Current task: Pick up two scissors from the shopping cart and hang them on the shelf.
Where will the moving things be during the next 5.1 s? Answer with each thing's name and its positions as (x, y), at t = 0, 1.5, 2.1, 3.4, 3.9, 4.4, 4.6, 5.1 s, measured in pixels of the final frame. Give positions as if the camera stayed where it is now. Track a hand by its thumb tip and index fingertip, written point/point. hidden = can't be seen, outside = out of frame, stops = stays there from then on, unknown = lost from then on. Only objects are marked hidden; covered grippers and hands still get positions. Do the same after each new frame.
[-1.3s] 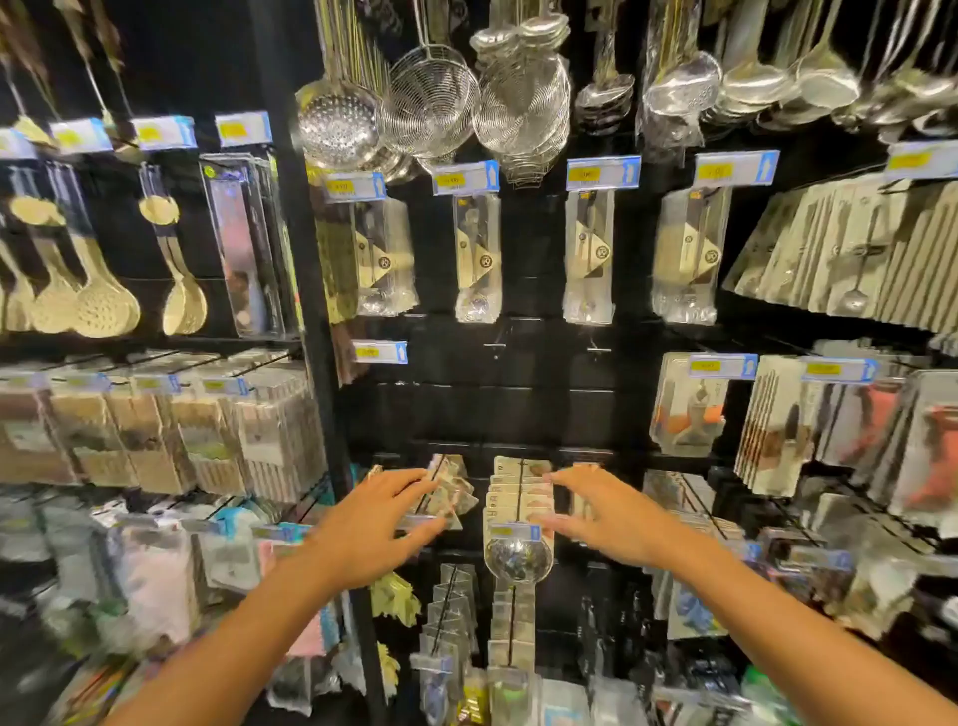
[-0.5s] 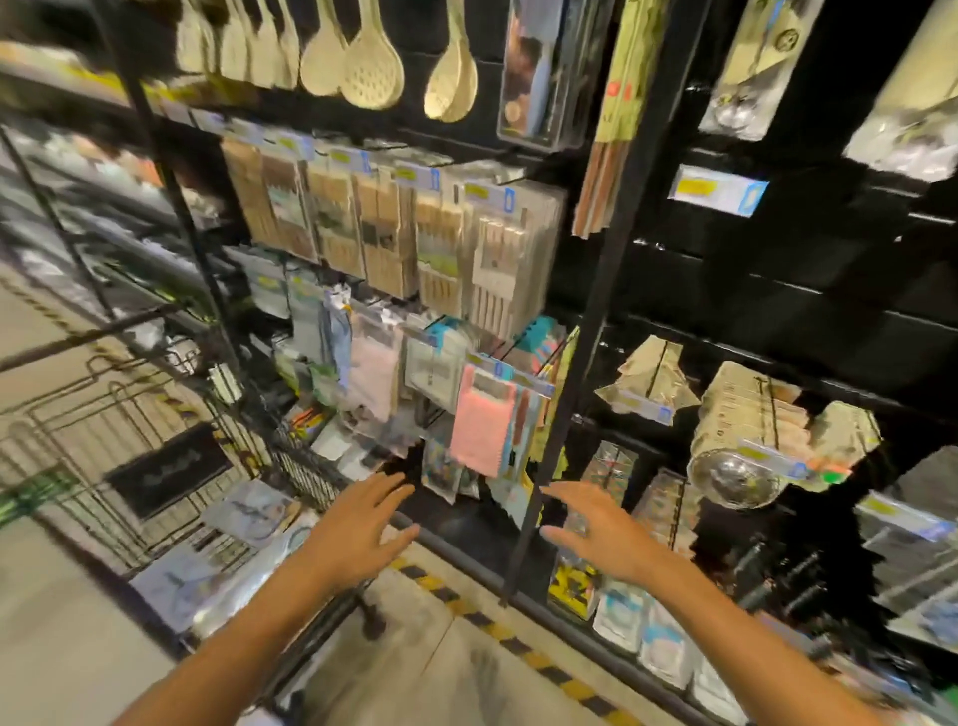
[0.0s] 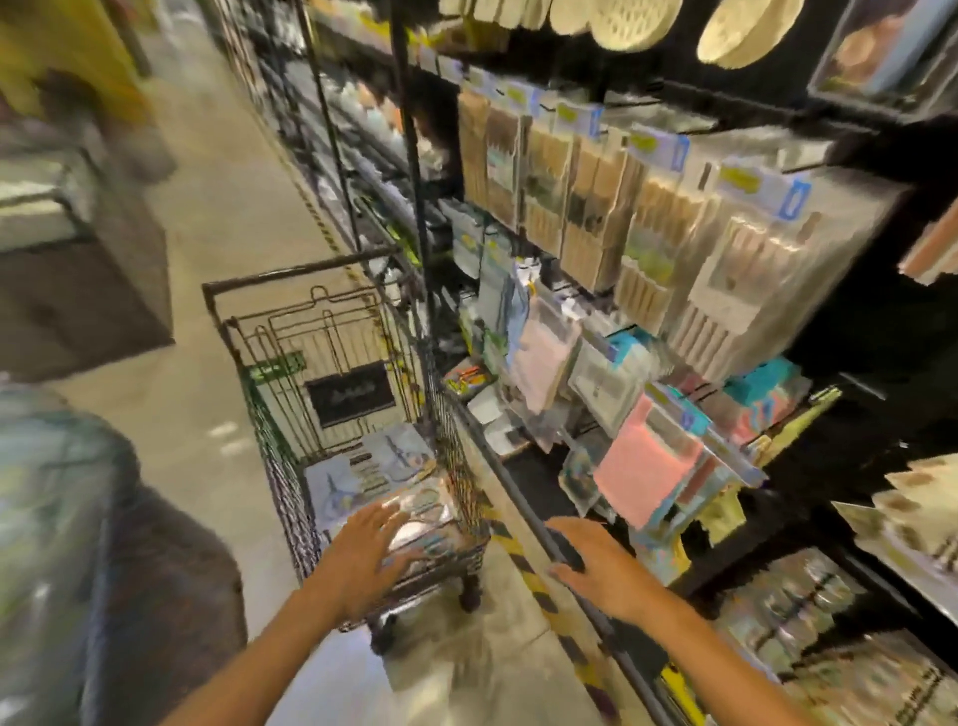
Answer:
packaged light blue kitchen scissors: (392, 509) (392, 509) (386, 524) (341, 497) (338, 518) (336, 517) (327, 502) (293, 442)
packaged slate blue kitchen scissors: hidden hidden hidden (386, 483) (386, 483) (382, 488) (370, 470) (361, 392)
left hand: (417, 549)/(403, 535) (359, 541)/(351, 545) (371, 548)/(358, 550) (354, 510)/(306, 490) (350, 535)/(306, 517) (346, 538)/(303, 513) (337, 521)/(295, 496) (303, 460)/(254, 431)
right hand: (541, 557)/(544, 522) (410, 508)/(397, 499) (414, 521)/(392, 501) (394, 504)/(383, 480) (418, 523)/(397, 494) (412, 519)/(394, 497) (399, 504)/(382, 477) (387, 437)/(397, 399)

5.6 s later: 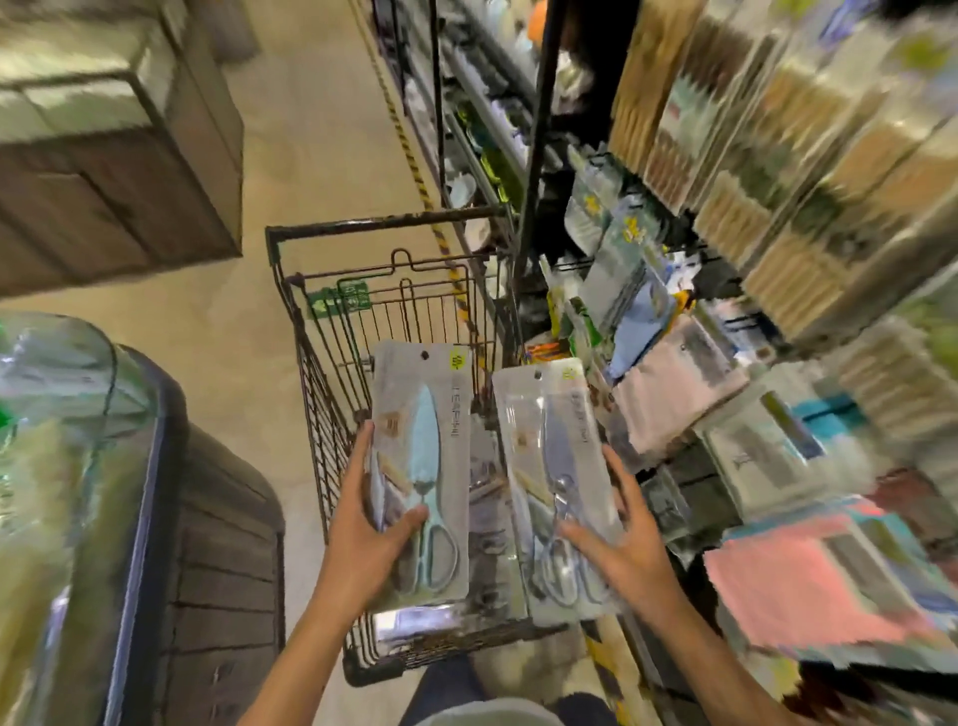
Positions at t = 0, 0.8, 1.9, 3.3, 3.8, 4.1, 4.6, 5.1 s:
packaged light blue kitchen scissors: (422, 472) outside hidden hidden hidden hidden hidden hidden
left hand: (426, 506)/(371, 422) outside/(801, 649) unknown
right hand: (559, 526)/(595, 450) outside unknown

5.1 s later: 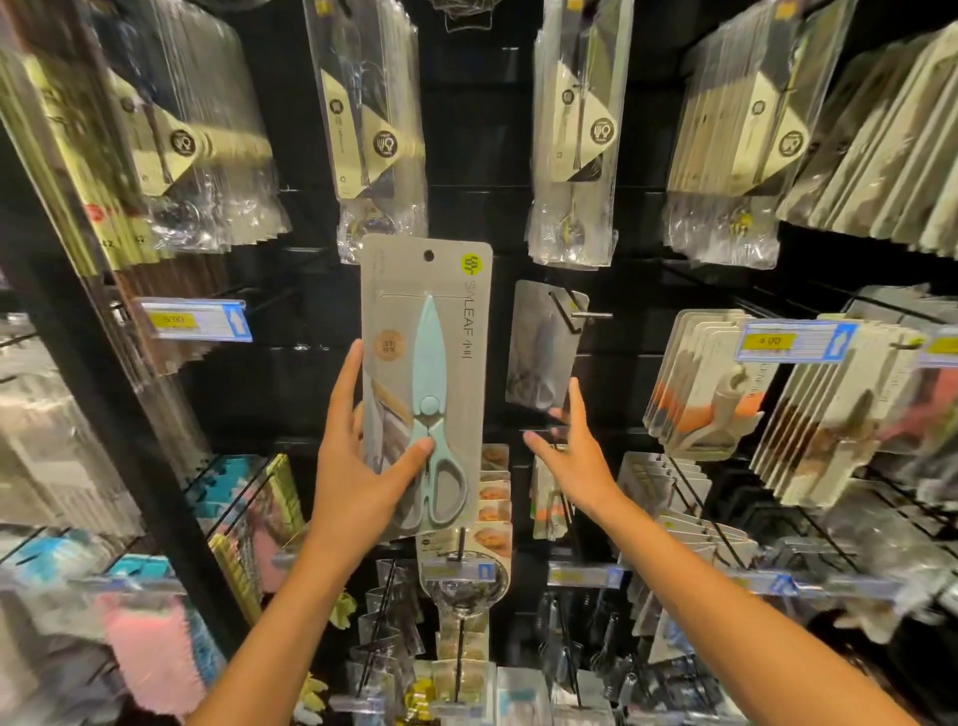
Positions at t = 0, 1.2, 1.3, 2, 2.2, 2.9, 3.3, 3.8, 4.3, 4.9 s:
packaged light blue kitchen scissors: (424, 386) (565, 458) (566, 462) (553, 401) (551, 383) (543, 378) (543, 378) hidden hidden hidden
left hand: (434, 440)/(361, 343) (555, 515)/(514, 397) (556, 516)/(515, 399) (553, 431)/(520, 356) (559, 412)/(521, 348) (478, 475)/(468, 422) (245, 721)/(218, 668) outside outside outside
right hand: (523, 434)/(573, 375) (615, 490)/(629, 427) (617, 489)/(627, 429) (557, 439)/(598, 369) (547, 415)/(589, 353) (526, 477)/(523, 435) (355, 651)/(326, 609) outside outside outside

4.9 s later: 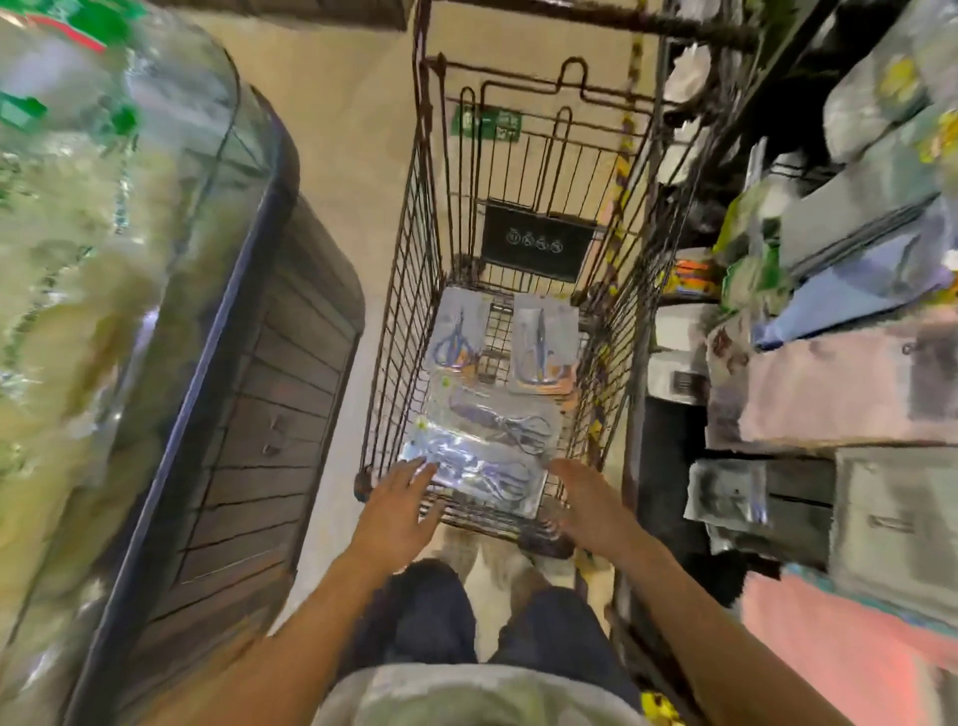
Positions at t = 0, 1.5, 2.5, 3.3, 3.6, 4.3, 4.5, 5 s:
packaged slate blue kitchen scissors: (474, 469) (495, 422) (436, 411) (428, 362) (442, 340) outside outside hidden
packaged slate blue kitchen scissors: (497, 419) (497, 419) (504, 422) (526, 384) (587, 384) outside outside hidden
left hand: (443, 504)/(432, 471) (463, 442)/(440, 405) (440, 432)/(413, 378) (429, 384)/(403, 321) (440, 363)/(413, 274) outside outside unknown
right hand: (544, 503)/(543, 464) (499, 451)/(520, 405) (505, 441)/(515, 399) (530, 403)/(561, 367) (574, 423)/(647, 386) outside outside unknown

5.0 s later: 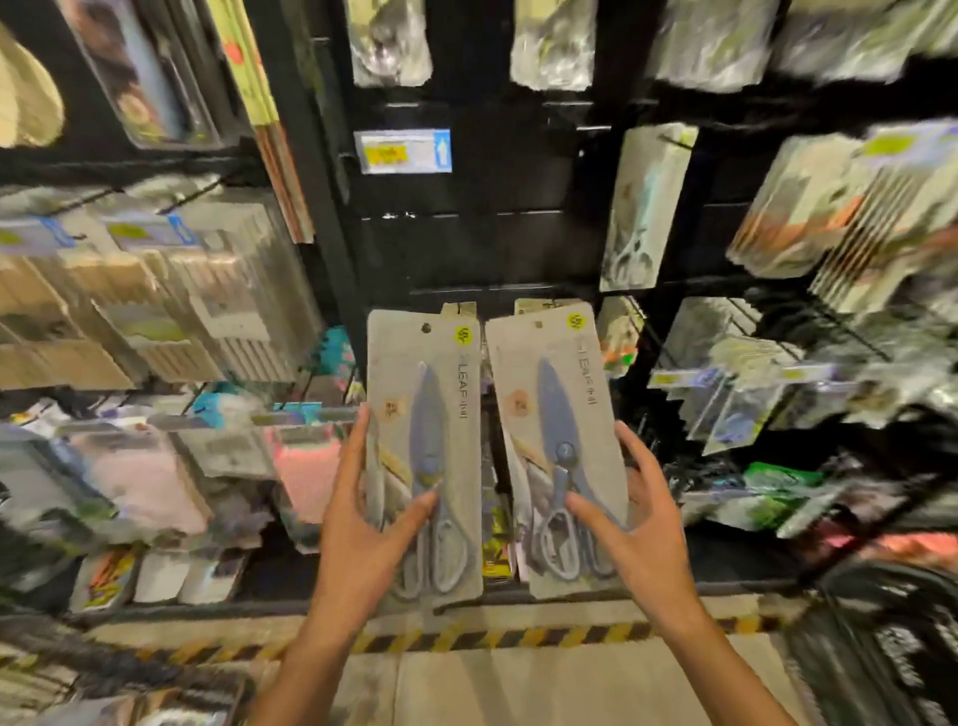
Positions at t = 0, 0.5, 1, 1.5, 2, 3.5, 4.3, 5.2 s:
packaged slate blue kitchen scissors: (425, 457) (597, 357) (689, 275) (689, 241) (684, 234) (712, 244) (758, 249) (689, 209)
packaged slate blue kitchen scissors: (560, 449) (744, 364) (799, 274) (774, 245) (744, 237) (809, 107) stops
left hand: (435, 494)/(367, 407) (582, 397)/(522, 305) (662, 323)/(610, 238) (665, 289)/(614, 205) (662, 280)/(614, 198) (682, 298)/(640, 213) (742, 284)/(693, 198) (685, 239)/(646, 181)
right hand: (570, 499)/(613, 427) (732, 423)/(791, 354) (776, 327)/(820, 266) (753, 295)/(793, 239) (722, 285)/(766, 233) (709, 281)/(725, 228) (766, 265)/(779, 214) (676, 240)/(717, 185)

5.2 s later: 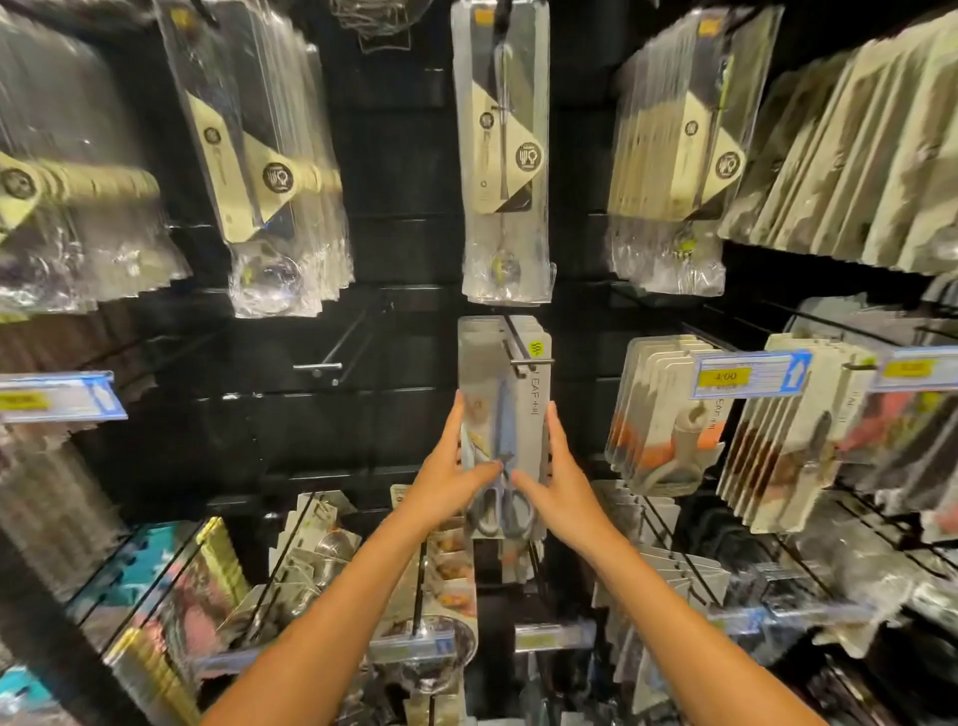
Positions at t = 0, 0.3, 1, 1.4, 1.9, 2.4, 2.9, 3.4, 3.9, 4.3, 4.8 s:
packaged slate blue kitchen scissors: (504, 434) (500, 404) (510, 405) hidden hidden hidden hidden hidden hidden hidden hidden
left hand: (513, 465)/(469, 388) (506, 455)/(469, 387) outside/(273, 704) outside unknown
right hand: (505, 465)/(551, 395) (509, 459)/(537, 394) outside/(358, 674) outside outside outside outside outside outside outside outside

